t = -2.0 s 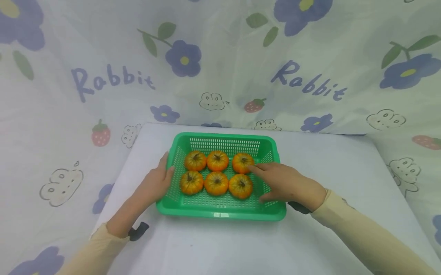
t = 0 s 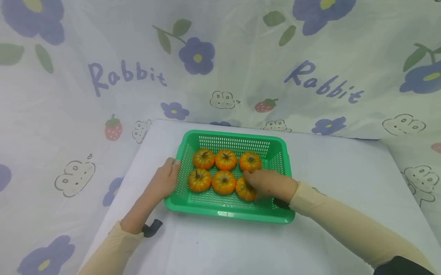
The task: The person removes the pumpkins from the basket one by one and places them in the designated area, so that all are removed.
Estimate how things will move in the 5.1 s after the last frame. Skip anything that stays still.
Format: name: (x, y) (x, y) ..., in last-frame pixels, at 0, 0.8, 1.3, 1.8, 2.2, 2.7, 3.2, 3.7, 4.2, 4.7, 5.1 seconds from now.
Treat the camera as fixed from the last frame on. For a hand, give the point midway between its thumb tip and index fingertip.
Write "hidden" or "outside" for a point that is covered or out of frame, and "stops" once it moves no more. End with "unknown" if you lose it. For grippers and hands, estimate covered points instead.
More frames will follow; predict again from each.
small orange pumpkin: (246, 189) (248, 192) (245, 193) (245, 191) (246, 187) (245, 188) (252, 187) (265, 181) (287, 173) (300, 167) (308, 161)
right hand: (246, 191) (248, 196) (246, 199) (246, 197) (246, 193) (242, 192) (250, 189) (263, 183) (286, 175) (301, 169) (309, 163)

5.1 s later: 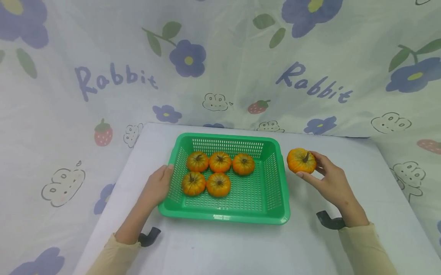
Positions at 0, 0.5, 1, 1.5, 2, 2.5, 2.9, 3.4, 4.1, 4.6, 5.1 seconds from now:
small orange pumpkin: (301, 161) (299, 161) (293, 164) stops
right hand: (303, 163) (301, 162) (294, 165) (289, 166) (290, 167) (291, 170) (291, 172) (294, 175) (290, 168) (270, 157) (250, 156)

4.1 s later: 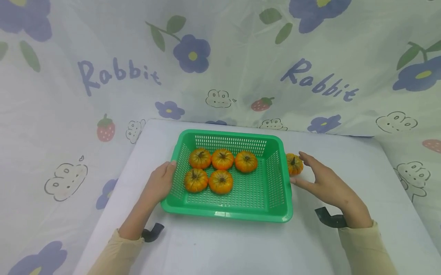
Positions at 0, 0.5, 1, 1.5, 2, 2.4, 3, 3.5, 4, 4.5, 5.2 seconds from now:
right hand: (293, 167) (274, 155) (253, 154) (246, 158) (241, 164) (243, 165) stops

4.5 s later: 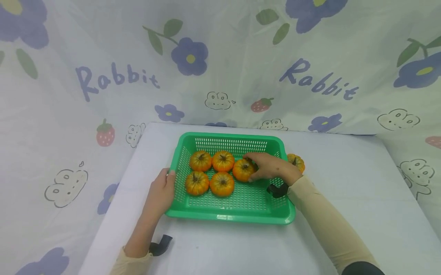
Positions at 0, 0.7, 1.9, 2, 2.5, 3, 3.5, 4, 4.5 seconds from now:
small orange pumpkin: (244, 170) (245, 168) (280, 173) (286, 173) (306, 170) (320, 164) (323, 165) (321, 165) (317, 165)
right hand: (242, 170) (244, 169) (282, 174) (287, 174) (310, 172) (324, 166) (327, 167) (325, 167) (322, 167)

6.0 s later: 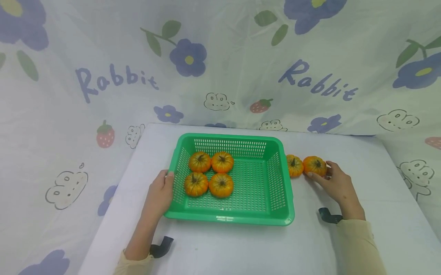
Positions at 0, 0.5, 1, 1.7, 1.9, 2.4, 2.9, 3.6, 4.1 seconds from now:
right hand: (318, 169) (319, 169) (320, 169) (316, 158) (307, 151) (259, 142) (224, 156) (218, 165) (218, 166)

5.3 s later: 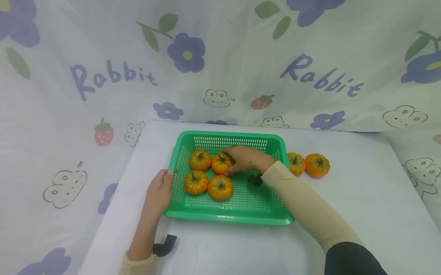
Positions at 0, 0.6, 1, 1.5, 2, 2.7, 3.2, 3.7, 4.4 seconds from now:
small orange pumpkin: (222, 163) (223, 163) (222, 163) (221, 161) (223, 164) (251, 177) (276, 182) (309, 171) (335, 168)
right hand: (218, 165) (220, 164) (218, 164) (218, 161) (221, 165) (249, 179) (276, 185) (310, 175) (338, 171)

